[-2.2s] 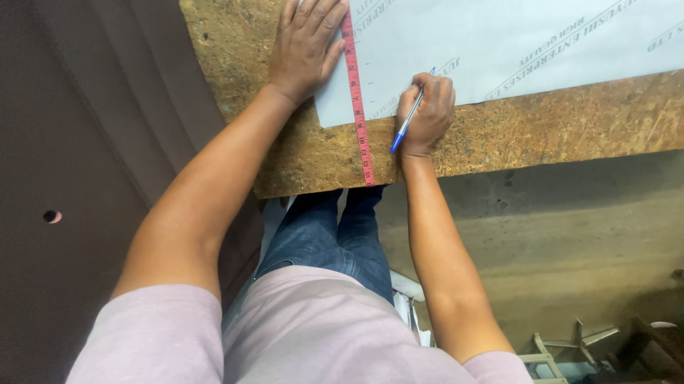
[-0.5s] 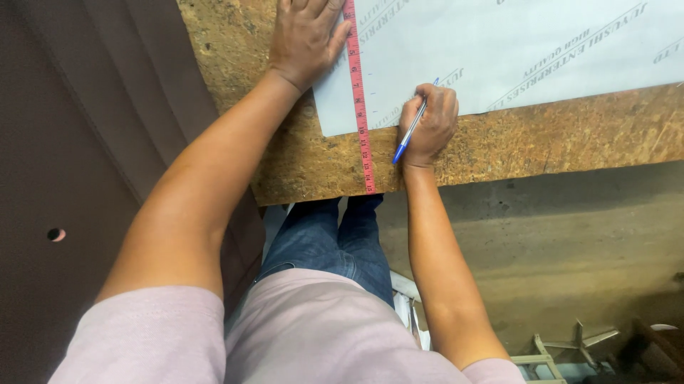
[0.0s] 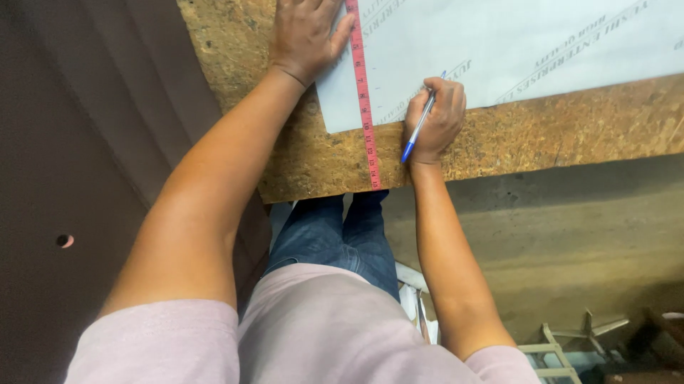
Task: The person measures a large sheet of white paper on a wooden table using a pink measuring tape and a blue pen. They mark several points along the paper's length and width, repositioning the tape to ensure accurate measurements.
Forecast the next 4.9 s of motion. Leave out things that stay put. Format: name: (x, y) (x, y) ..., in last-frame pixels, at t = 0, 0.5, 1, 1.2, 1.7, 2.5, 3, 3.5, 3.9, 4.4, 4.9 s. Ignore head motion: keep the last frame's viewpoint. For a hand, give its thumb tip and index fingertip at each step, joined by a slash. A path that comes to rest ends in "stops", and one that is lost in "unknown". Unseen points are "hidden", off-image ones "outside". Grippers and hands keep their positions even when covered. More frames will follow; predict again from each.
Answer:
pink measuring tape: (364, 104) (365, 105) (363, 87) (361, 84) (360, 81) (365, 81) (360, 86) (361, 93) (360, 93) (360, 85) (359, 86)
blue ballpoint pen: (421, 121) (424, 124) outside outside outside outside (380, 24) (376, 20) (375, 23) (387, 29) (382, 43)
right hand: (428, 93)/(427, 86) (430, 95)/(428, 87) outside outside outside outside outside outside outside outside/(369, 0) (365, 14)/(368, 15)

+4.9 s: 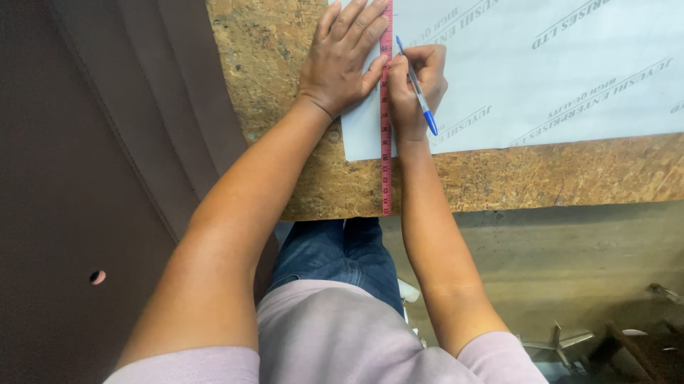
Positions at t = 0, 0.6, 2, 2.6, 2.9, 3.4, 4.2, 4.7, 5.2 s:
pink measuring tape: (385, 119) (386, 132) (385, 122) (385, 136) (385, 135) (386, 135) (387, 160) stops
blue ballpoint pen: (417, 86) (412, 93) (418, 94) (412, 119) (413, 117) (414, 119) (408, 114) stops
right hand: (404, 58)/(406, 59) (402, 65)/(404, 67) (406, 69)/(408, 70) (400, 94)/(404, 94) (400, 92)/(403, 92) (403, 94)/(405, 94) (398, 90)/(402, 88) stops

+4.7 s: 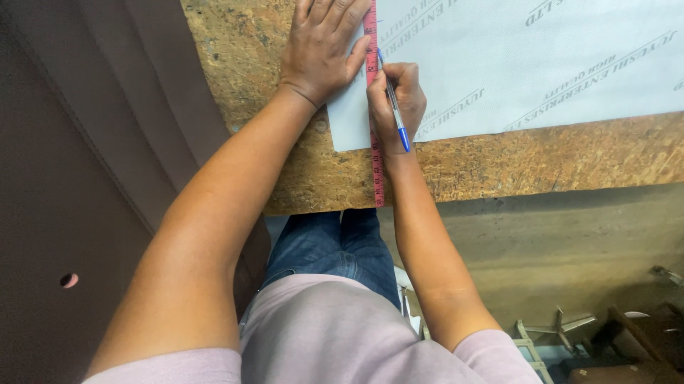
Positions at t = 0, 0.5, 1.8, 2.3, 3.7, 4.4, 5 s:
pink measuring tape: (376, 151) (375, 151) (374, 113) (375, 116) outside outside outside
blue ballpoint pen: (393, 100) (393, 102) (454, 137) (429, 233) (667, 341) outside outside
left hand: (370, 38)/outside (369, 39)/outside (369, 38)/outside (372, 42)/(371, 5) outside outside outside
right hand: (382, 75)/(386, 72) (384, 76)/(388, 72) (448, 108)/(448, 102) (420, 215)/(428, 205) (674, 328)/(676, 320) outside outside

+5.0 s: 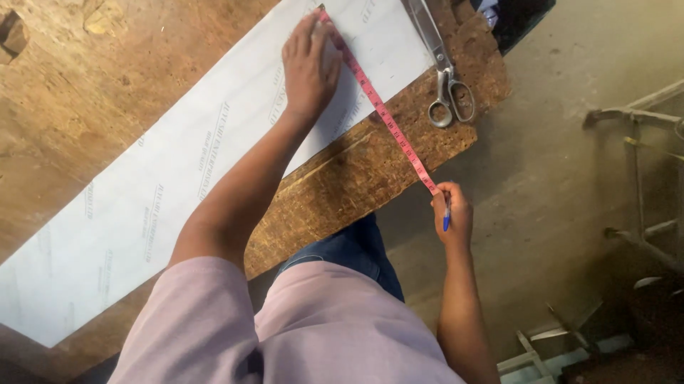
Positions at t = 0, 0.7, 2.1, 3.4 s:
pink measuring tape: (383, 110) (386, 103) (384, 93) (383, 93)
blue ballpoint pen: (447, 211) (449, 193) (447, 186) (445, 187)
left hand: (336, 51)/(329, 22) (336, 34)/(325, 4) (339, 23)/outside (338, 21)/outside
right hand: (436, 188)/(434, 190) (437, 173)/(437, 177) (434, 167)/(435, 172) (433, 164)/(435, 172)

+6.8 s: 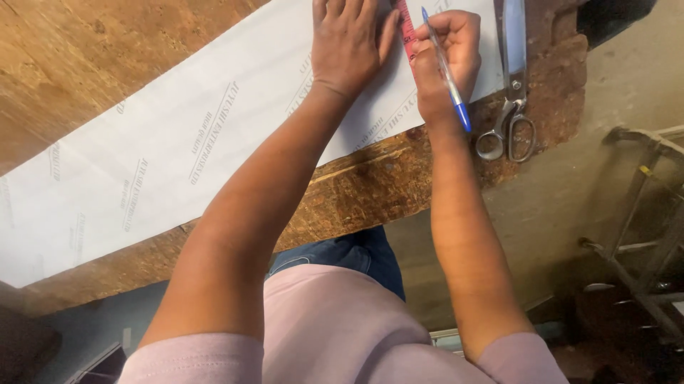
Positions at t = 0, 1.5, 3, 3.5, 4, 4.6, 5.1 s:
pink measuring tape: hidden (401, 11) (419, 74) (419, 73) outside outside outside
blue ballpoint pen: (446, 70) (439, 63) (492, 41) (487, 28) (444, 31) stops
right hand: (426, 44)/(431, 28) (421, 33)/(422, 33) (465, 15)/outside outside (416, 1)/(420, 5) stops

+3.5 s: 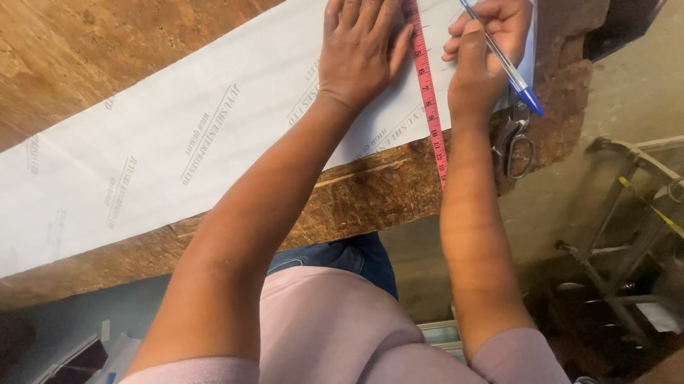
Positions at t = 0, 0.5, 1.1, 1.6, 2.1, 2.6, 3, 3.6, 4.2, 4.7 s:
pink measuring tape: (427, 91) (411, 14) (410, 10) (411, 10) (410, 8) (409, 6) (410, 6) (409, 5) outside outside
blue ballpoint pen: (502, 58) (458, 54) (452, 55) (454, 54) (454, 55) (451, 56) (451, 57) (461, 48) (452, 26) (452, 27)
left hand: (410, 27)/outside (411, 26)/outside (413, 24)/outside (412, 23)/outside (412, 21)/outside (413, 23)/outside (412, 23)/outside (410, 23)/(397, 0) stops
right hand: (474, 23)/(476, 18) (432, 22)/(435, 26) (429, 26)/(434, 25) (430, 23)/(434, 24) (429, 23)/(434, 25) (430, 23)/(434, 25) (431, 24)/(433, 24) (438, 11)/(439, 10) outside outside

